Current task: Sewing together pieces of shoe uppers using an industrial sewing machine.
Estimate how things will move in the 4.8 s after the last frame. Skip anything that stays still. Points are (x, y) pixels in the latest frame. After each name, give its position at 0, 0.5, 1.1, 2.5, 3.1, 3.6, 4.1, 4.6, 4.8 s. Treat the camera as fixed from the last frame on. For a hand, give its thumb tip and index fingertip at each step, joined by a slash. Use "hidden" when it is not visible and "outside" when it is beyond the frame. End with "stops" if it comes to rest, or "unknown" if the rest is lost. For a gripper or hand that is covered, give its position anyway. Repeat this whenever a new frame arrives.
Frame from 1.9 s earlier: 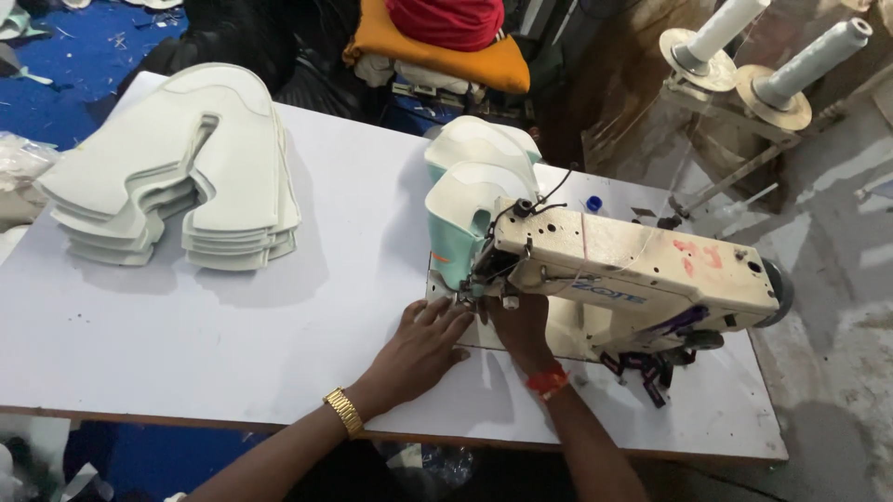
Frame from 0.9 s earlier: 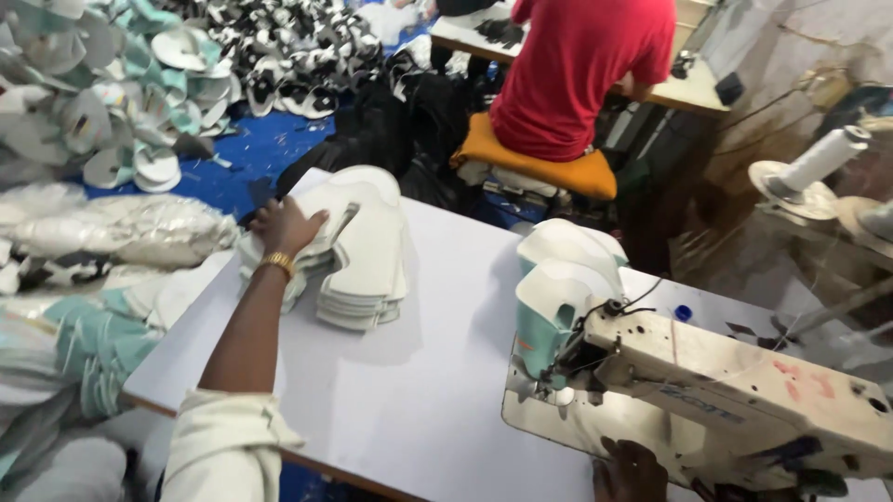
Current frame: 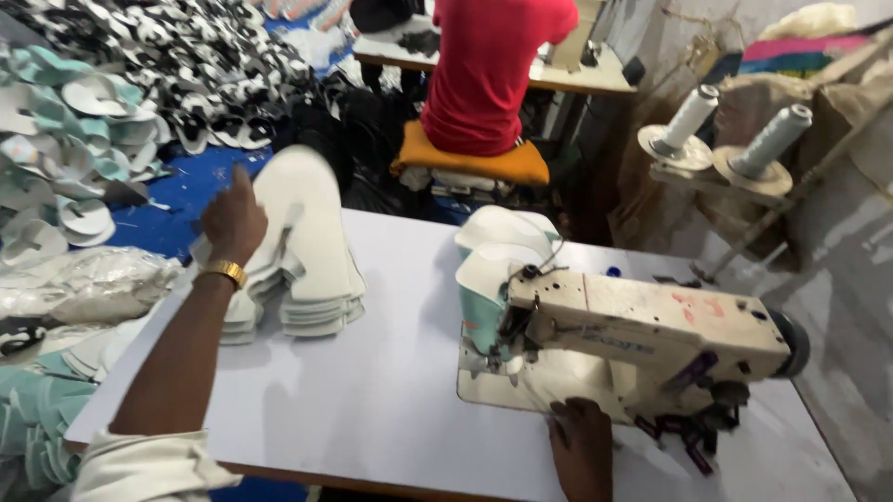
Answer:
white and mint shoe upper: (290, 216) (486, 199) (496, 348) (486, 332) (484, 329) (484, 322) (484, 322) (490, 317) (489, 313)
left hand: (258, 201)/(241, 173) (444, 228)/(439, 210) (443, 350)/(458, 341) (472, 365)/(482, 357) (467, 352)/(482, 349) (467, 350)/(477, 346) (468, 358)/(481, 342) (470, 363)/(479, 336) (470, 360)/(477, 330)
right hand: (552, 426)/(556, 406) (569, 401)/(579, 381) (577, 414)/(561, 378) (523, 375)/(504, 364) (524, 350)/(519, 345) (530, 363)/(519, 340) (506, 374)/(515, 339) (504, 375)/(517, 347) (507, 373)/(517, 357)

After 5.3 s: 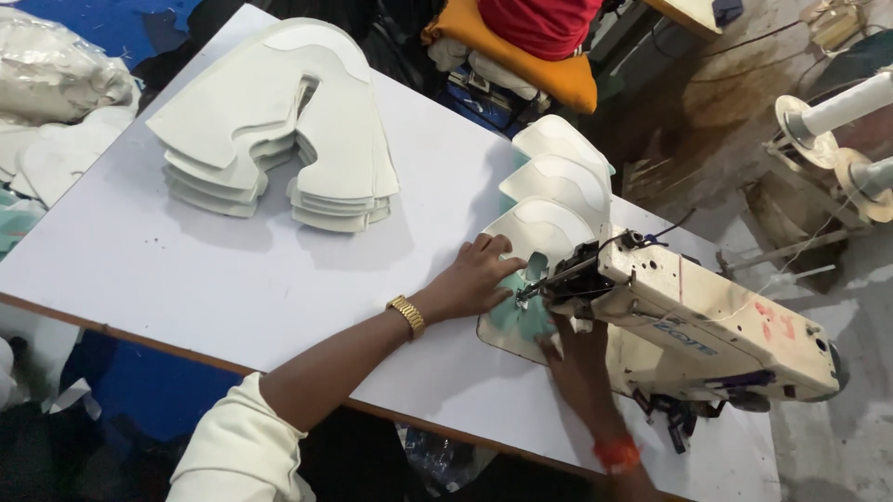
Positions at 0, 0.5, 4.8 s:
left hand: (507, 296)/(523, 265) (512, 260)/(506, 224) (439, 282)/(437, 271)
right hand: (541, 341)/(547, 317) (850, 400)/(848, 385) unknown

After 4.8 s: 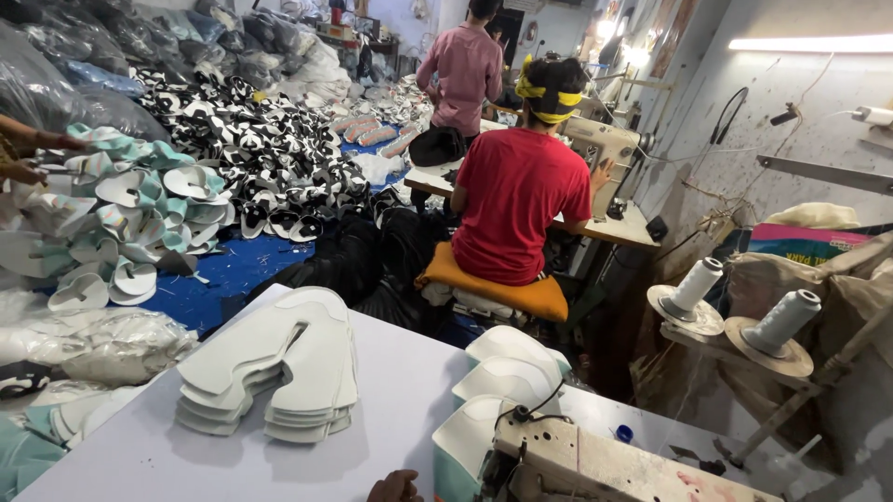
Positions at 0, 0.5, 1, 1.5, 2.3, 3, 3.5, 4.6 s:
left hand: (417, 490)/(414, 477) (428, 490)/(422, 467) (436, 488)/(429, 461) (439, 479)/(433, 452) (435, 484)/(427, 456) (431, 486)/(418, 460) (423, 489)/(412, 460) (428, 480)/(417, 453)

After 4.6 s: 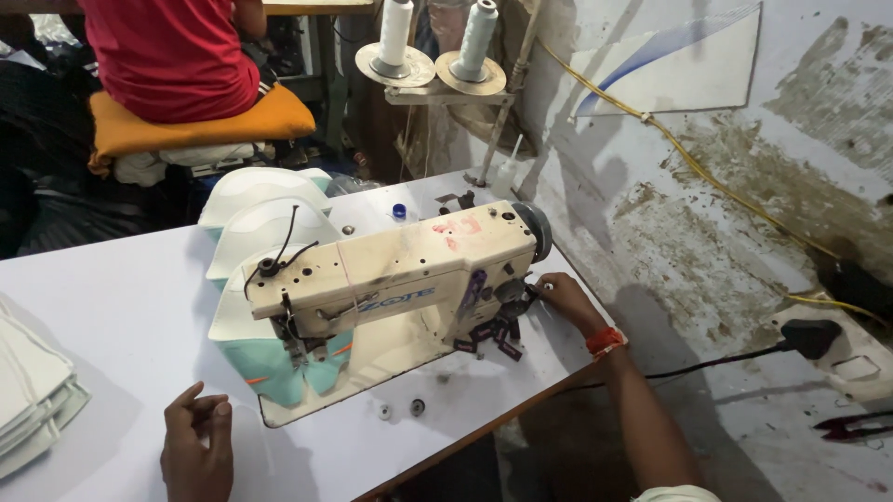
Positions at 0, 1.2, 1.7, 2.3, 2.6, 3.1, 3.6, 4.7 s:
metal bobbin with white thread: (546, 286) hidden (422, 455) (420, 454) (447, 446) (631, 401) (504, 436) (454, 428)
left hand: (224, 405)/(198, 388) (372, 434)/(387, 446) (349, 421)/(376, 416) (360, 423)/(383, 417) (360, 419)/(382, 414) (357, 422)/(378, 418) outside/(441, 464) (256, 487)/(237, 413)
right hand: (534, 289)/(537, 293) (405, 492)/(396, 474) (423, 467)/(413, 450) (428, 465)/(425, 445) (448, 453)/(447, 437) (641, 406)/(646, 392) (509, 445)/(511, 422) (461, 433)/(457, 415)

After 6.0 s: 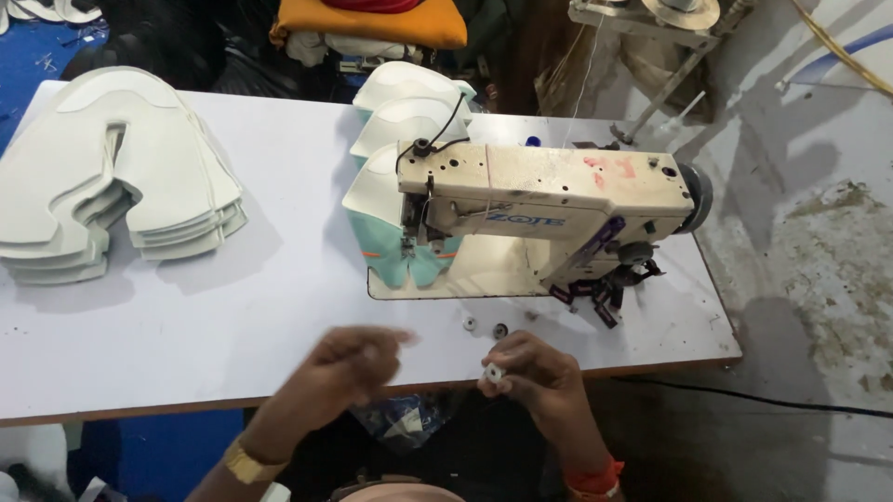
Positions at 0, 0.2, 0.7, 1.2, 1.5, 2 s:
metal bobbin with white thread: (494, 372) (507, 353) (473, 364) (485, 353) (466, 360) (482, 355)
left hand: (389, 364)/(421, 360) (224, 303)/(240, 250) (458, 408)/(459, 312) (174, 279)/(209, 228) (439, 390)/(434, 307) (188, 266)/(216, 220)
right hand: (500, 377)/(494, 362) (510, 360)/(510, 345) (479, 379)/(482, 335) (487, 365)/(488, 342) (470, 374)/(472, 340) (483, 365)/(484, 346)

